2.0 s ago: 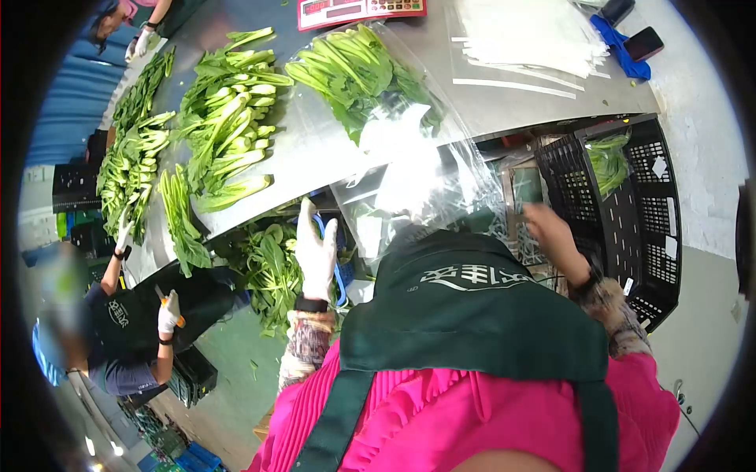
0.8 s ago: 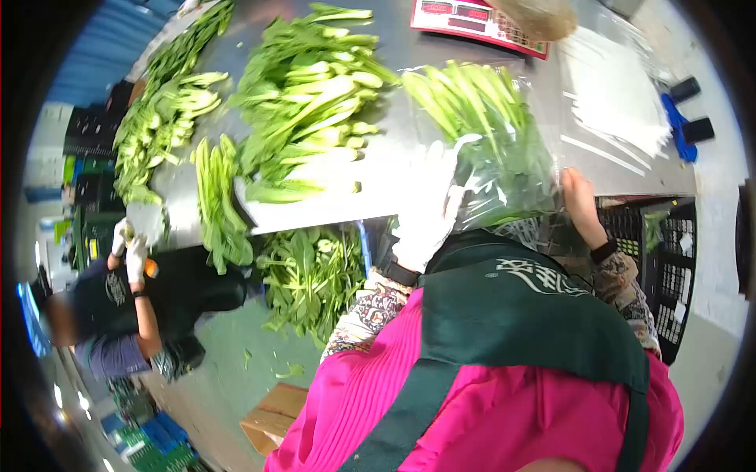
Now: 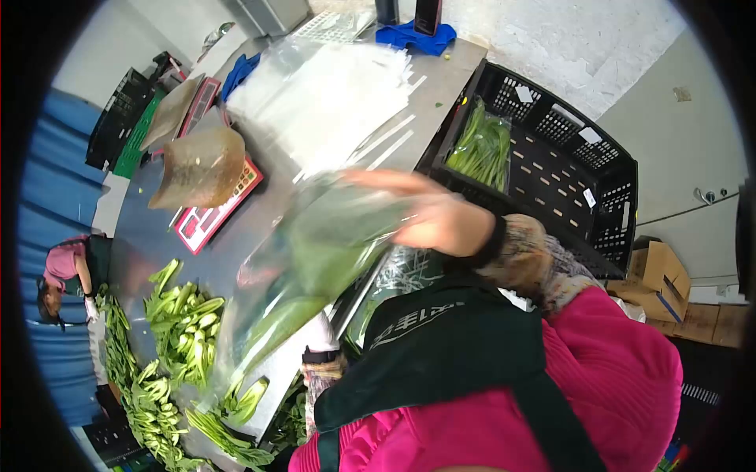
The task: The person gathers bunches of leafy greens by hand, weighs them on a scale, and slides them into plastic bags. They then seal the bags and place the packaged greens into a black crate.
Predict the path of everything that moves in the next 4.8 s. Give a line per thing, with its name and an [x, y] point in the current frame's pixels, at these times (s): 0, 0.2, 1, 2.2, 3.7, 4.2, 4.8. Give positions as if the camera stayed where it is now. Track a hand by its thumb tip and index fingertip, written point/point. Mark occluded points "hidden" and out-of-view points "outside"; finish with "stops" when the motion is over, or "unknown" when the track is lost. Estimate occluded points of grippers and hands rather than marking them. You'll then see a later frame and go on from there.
clear bag of leafy greens: [310, 265] [494, 148] stops
brown flexible plastic sheet: [198, 169] [198, 169] [198, 169] [198, 169] [198, 169] [207, 191] [254, 290]
bunch of leafy greens: hidden hidden hidden [204, 400] [171, 180] [181, 186] [250, 291]
left hand: [314, 277]/[273, 273] [409, 185]/[397, 166] [304, 292]/[290, 295] [215, 394]/[216, 385] [148, 230]/[155, 226] [175, 211]/[185, 207] [210, 367]/[224, 380]
right hand: [371, 205]/[340, 181] [572, 119]/[541, 105] [454, 195]/[448, 201] [216, 388]/[210, 365] [200, 131]/[198, 124] [201, 162]/[200, 160] [282, 267]/[270, 253]

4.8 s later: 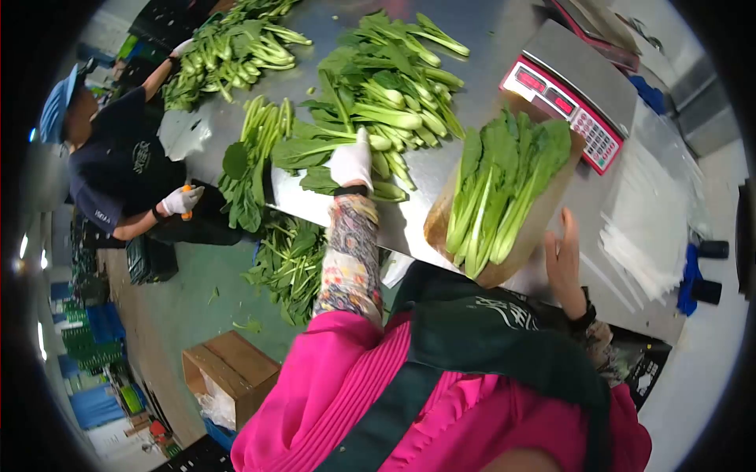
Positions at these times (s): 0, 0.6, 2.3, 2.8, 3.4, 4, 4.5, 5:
brown flexible plastic sheet: [506, 195] [504, 207] [604, 292] [549, 263] [616, 236] [713, 171] [637, 62] [554, 150]
bunch of leafy greens: [502, 189] [497, 200] [624, 294] [570, 255] [609, 216] [606, 192] [531, 189] [521, 206]
clear plastic bag: hidden hidden [627, 306] [587, 270] [620, 249] [629, 196] [535, 212] [517, 250]
left hand: [366, 134]/[350, 151] [477, 228]/[464, 210] [579, 399]/[589, 401] [570, 266]/[582, 274] [609, 238]/[635, 265] [610, 185]/[606, 116] [495, 248]/[524, 254] [502, 321]/[493, 332]
right hand: [546, 237]/[555, 217] [508, 219]/[508, 218] [599, 325]/[612, 322] [565, 313]/[580, 285] [652, 318]/[661, 295] unknown

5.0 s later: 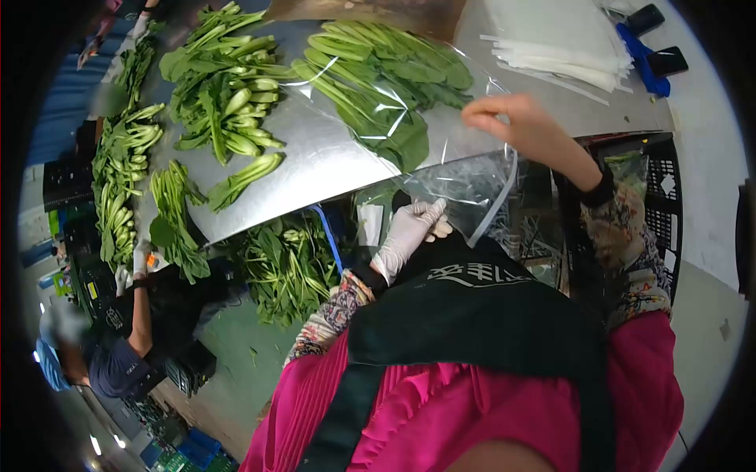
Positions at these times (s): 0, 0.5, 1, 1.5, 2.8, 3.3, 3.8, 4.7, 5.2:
brown flexible plastic sheet: [372, 12] [372, 12] [372, 12] [372, 12] [372, 12] [372, 12] [372, 12] outside outside
bunch of leafy greens: [380, 85] [387, 90] [386, 102] [383, 104] [389, 120] [561, 182] [625, 209] hidden hidden
clear plastic bag: [404, 124] [415, 125] [417, 149] [411, 148] [395, 126] [564, 197] [627, 212] hidden hidden
white adhesive backing strip: [496, 203] [513, 149] hidden hidden hidden hidden hidden hidden hidden
left hand: [442, 201]/[444, 218] [448, 220]/[456, 228] [390, 247]/[402, 255] [376, 216]/[382, 201] [370, 173]/[337, 143] [494, 168]/[494, 140] [545, 79]/[539, 102] [227, 92]/[182, 105] [210, 121]/[225, 123]
right hand: [475, 120]/[468, 113] [477, 254]/[479, 246] [568, 297]/[560, 289] [514, 155]/[505, 147] [465, 101]/[472, 88] [674, 179]/[685, 191] [664, 268]/[668, 257] outside [273, 73]/[268, 51]

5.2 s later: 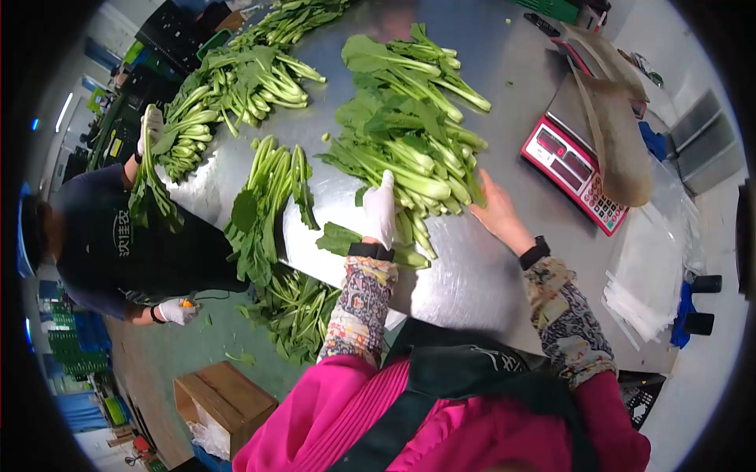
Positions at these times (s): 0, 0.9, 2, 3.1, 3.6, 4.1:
brown flexible plastic sheet: [617, 139] [617, 139] [617, 139] [598, 171] [517, 273] [498, 330]
bunch of leafy greens: [402, 159] [403, 133] [661, 83] [626, 133] [561, 273] [569, 346]
left hand: [389, 172]/[395, 183] [417, 168]/[410, 157] [630, 130]/[614, 103] [587, 124]/[581, 126] [497, 245]/[492, 247] [548, 288]/[540, 280]
right hand: [478, 193]/[489, 169] [439, 164]/[453, 145] [645, 143]/[646, 124] [635, 140]/[635, 152] [524, 325]/[536, 301] [525, 352]/[551, 313]

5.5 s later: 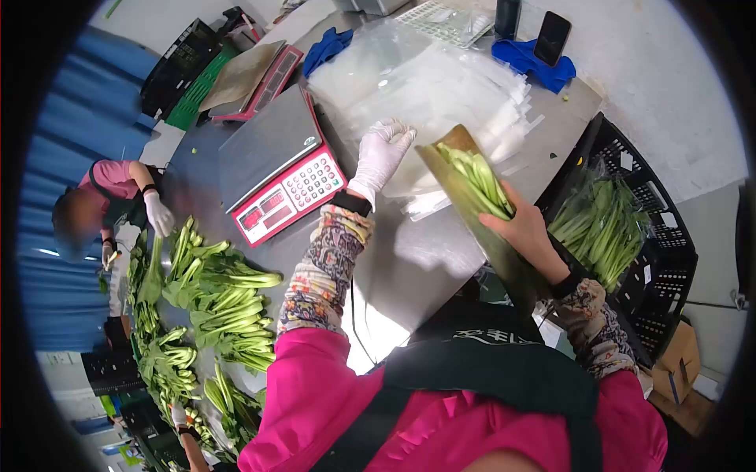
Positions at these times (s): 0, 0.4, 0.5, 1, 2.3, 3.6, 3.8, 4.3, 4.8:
brown flexible plastic sheet: [478, 218] [432, 160] [433, 157] [385, 234] hidden hidden hidden [294, 147] [294, 147]
bunch of leafy greens: [478, 186] [439, 151] [438, 154] [332, 275] [268, 261] [362, 321] [360, 315] [358, 323] [367, 324]
clear plastic bag: [425, 118] [430, 148] [422, 148] [359, 273] [254, 227] [406, 337] [406, 336] [395, 342] [372, 325]
left hand: [413, 136]/[409, 133] [508, 240]/[513, 214] [458, 239]/[429, 205] [367, 294]/[403, 264] [258, 279]/[251, 246] [428, 390]/[439, 393] [425, 397]/[433, 402] [395, 391]/[388, 380] [364, 387]/[374, 385]
right hand: [483, 220]/[502, 183] [448, 184]/[467, 154] [448, 192]/[467, 156] [354, 302]/[329, 253] [169, 17]/outside [461, 414]/[462, 407] [537, 368]/[537, 363] [475, 308]/[457, 303] [443, 289]/[454, 296]

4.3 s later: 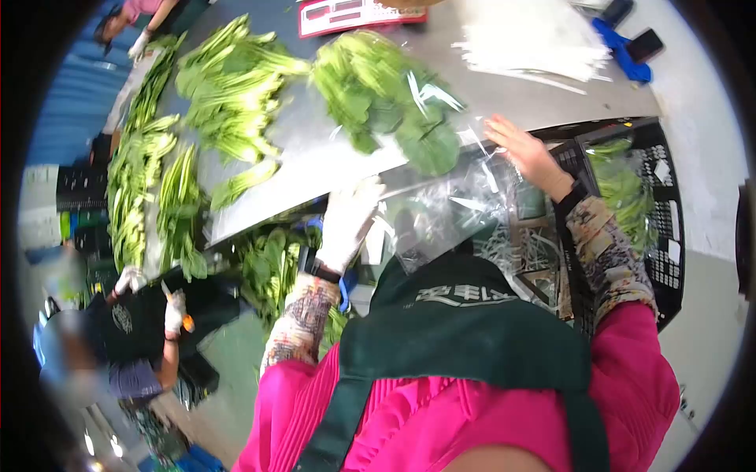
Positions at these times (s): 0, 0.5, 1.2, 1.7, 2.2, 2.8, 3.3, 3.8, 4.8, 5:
brown flexible plastic sheet: [408, 4] [408, 4] [408, 4] [408, 4] [408, 4] [408, 4] [408, 4] [408, 4] [408, 4] outside
bunch of leafy greens: [384, 100] [384, 121] [385, 105] [443, 64] [653, 221] [613, 152] [613, 152] [613, 152] hidden hidden
clear plastic bag: [408, 142] [389, 125] [382, 109] [444, 65] [656, 221] [613, 152] [613, 152] [613, 152] hidden hidden
bunch of leafy greens: hidden hidden [235, 117] [235, 117] [235, 117] [235, 117] [221, 123] [215, 31] outside outside
leafy green stalk: hidden hidden hidden hidden hidden hidden hidden hidden [212, 53] [221, 91]
left hand: [374, 208]/[378, 181] [341, 191]/[352, 197] [374, 158]/[364, 123] [363, 125]/[335, 104] [624, 163]/[620, 124] [242, 154]/[246, 159] [237, 131]/[245, 131] [246, 48]/[238, 48] [221, 45]/[222, 45] [233, 57]/[217, 75]
right hand: [502, 152]/[489, 133] [476, 124]/[482, 141] [446, 105]/[446, 79] [487, 49]/[468, 30] [718, 267]/[713, 246] [281, 87]/[281, 81] [231, 125]/[250, 104] [247, 42]/[254, 33] outside outside

